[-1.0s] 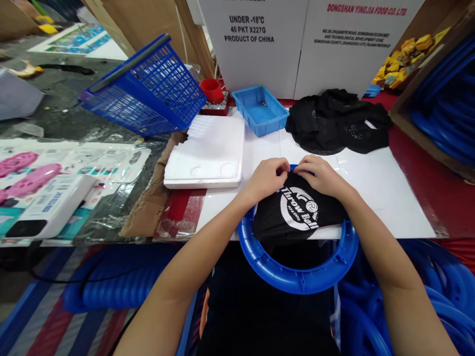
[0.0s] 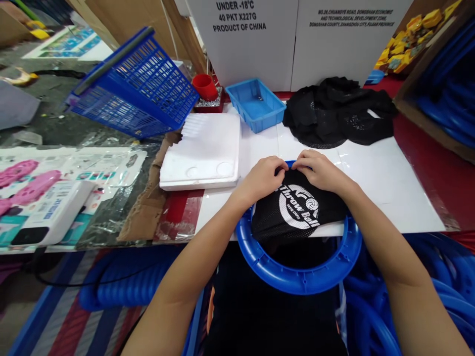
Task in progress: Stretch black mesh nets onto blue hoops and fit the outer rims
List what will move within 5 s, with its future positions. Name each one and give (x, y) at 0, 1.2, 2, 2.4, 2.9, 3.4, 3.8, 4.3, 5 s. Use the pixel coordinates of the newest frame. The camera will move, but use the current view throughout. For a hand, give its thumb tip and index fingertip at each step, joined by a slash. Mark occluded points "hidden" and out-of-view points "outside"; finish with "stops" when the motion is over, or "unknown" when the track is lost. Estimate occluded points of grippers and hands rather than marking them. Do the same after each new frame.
blue hoop with black Throw Ball mesh net: (298, 223) (301, 221) (304, 205) (300, 236) (300, 234) (300, 232) (299, 232) (303, 217) (306, 216)
left hand: (282, 170)/(289, 172) (283, 172)/(285, 158) (338, 353)/(352, 338) (311, 191)/(306, 183) (302, 174)/(301, 176) (301, 172)/(300, 173) (299, 172)/(299, 173) (298, 178)/(295, 175) (284, 168)/(284, 170)
right hand: (298, 165)/(290, 171) (316, 164)/(308, 164) (327, 182)/(323, 184) (319, 189)/(310, 180) (311, 176)/(307, 178) (310, 170)/(311, 175) (308, 170)/(308, 174) (328, 165)/(328, 170) (315, 163)/(312, 165)

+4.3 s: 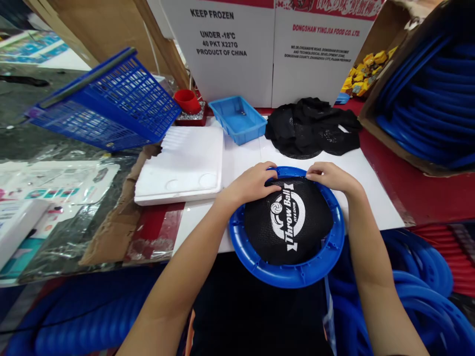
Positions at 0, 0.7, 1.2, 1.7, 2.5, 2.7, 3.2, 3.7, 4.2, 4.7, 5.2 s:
left hand: (280, 188)/(277, 184) (267, 178)/(267, 180) (267, 174)/(268, 177) (267, 174)/(269, 178) (267, 174)/(268, 178) (267, 175)/(269, 179) (261, 182)/(260, 184) (261, 181)/(260, 183) (257, 181)/(260, 179) (255, 180)/(257, 179) (258, 177)/(260, 180)
right hand: (307, 175)/(308, 179) (295, 174)/(293, 175) (295, 172)/(295, 175) (296, 173)/(296, 176) (296, 176)/(298, 179) (296, 176)/(297, 179) (291, 172)/(291, 175) (288, 172)/(287, 175) (286, 173)/(288, 176) (287, 174)/(290, 178) (276, 176)/(280, 178)

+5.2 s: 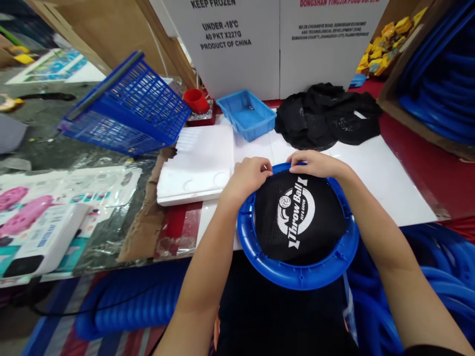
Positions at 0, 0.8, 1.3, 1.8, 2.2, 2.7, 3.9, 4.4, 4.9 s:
blue hoop with black Throw Ball mesh net: (298, 222) (297, 220) (296, 214) (299, 222) (295, 210) (302, 210) stops
left hand: (270, 173)/(273, 175) (288, 170)/(291, 171) (280, 167)/(282, 166) (293, 176)/(298, 170) (275, 165)/(284, 153) (287, 177)/(285, 173) (279, 166)/(281, 166) (294, 164)/(296, 168) (291, 161)/(293, 158)
right hand: (288, 171)/(292, 172) (289, 165)/(291, 169) (304, 167)/(303, 166) (300, 168)/(299, 170) (313, 166)/(312, 163) (303, 180)/(299, 172) (307, 162)/(303, 164) (313, 165)/(312, 166) (311, 164)/(309, 166)

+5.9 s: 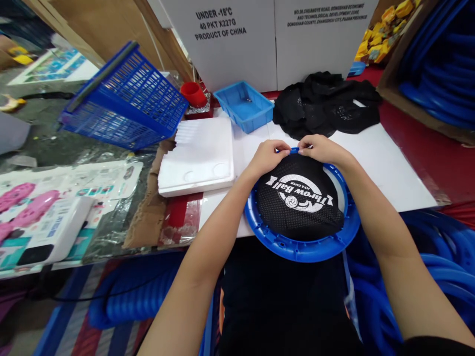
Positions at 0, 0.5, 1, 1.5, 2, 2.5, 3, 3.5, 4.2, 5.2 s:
blue hoop with black Throw Ball mesh net: (301, 203) (298, 192) (305, 195) (305, 195) (304, 195) (297, 200) (299, 207) (299, 207) (301, 204) (302, 203)
left hand: (289, 152)/(292, 153) (268, 157)/(266, 156) (275, 157)/(278, 160) (273, 158)/(276, 157) (298, 168)/(300, 162) (291, 174)/(279, 166) (276, 171)/(276, 173) (272, 167)/(272, 168) (275, 165)/(274, 167) (272, 162)/(273, 163)
right hand: (300, 152)/(298, 153) (313, 148)/(315, 149) (311, 173)/(322, 167) (315, 178)/(318, 172) (319, 170)/(317, 165) (310, 173)/(307, 168) (308, 177)/(307, 172) (303, 178)/(292, 166) (312, 163)/(316, 162) (318, 159)/(320, 158)

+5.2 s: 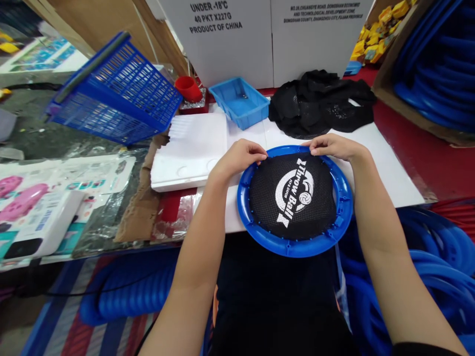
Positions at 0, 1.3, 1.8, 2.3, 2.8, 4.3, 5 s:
blue hoop with black Throw Ball mesh net: (295, 199) (292, 199) (288, 200) (286, 199) (287, 200) (289, 203) (291, 201)
left hand: (266, 158)/(267, 160) (263, 156)/(268, 153) (260, 155)/(266, 154) (262, 155)/(268, 151) (276, 158)/(277, 158) (273, 153)/(275, 152) (273, 153)/(275, 152)
right hand: (311, 155)/(313, 155) (309, 158)/(311, 158) (309, 159)/(312, 159) (310, 160)/(312, 160) (309, 160)/(310, 161) (296, 153)/(297, 154) (294, 153)/(294, 152)

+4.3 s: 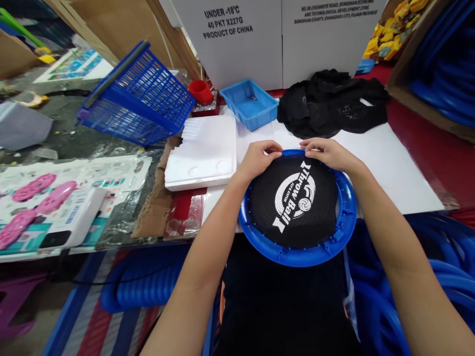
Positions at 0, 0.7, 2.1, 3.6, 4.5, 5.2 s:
blue hoop with black Throw Ball mesh net: (297, 205) (299, 203) (298, 208) (298, 205) (298, 196) (301, 177)
left hand: (281, 154)/(283, 153) (282, 154)/(283, 154) (287, 157)/(291, 160) (285, 154)/(292, 153) (281, 154)/(289, 156) (266, 152)/(280, 150)
right hand: (304, 154)/(305, 156) (303, 155)/(302, 154) (298, 160)/(294, 161) (297, 152)/(296, 157) (304, 155)/(296, 151) (311, 160)/(312, 145)

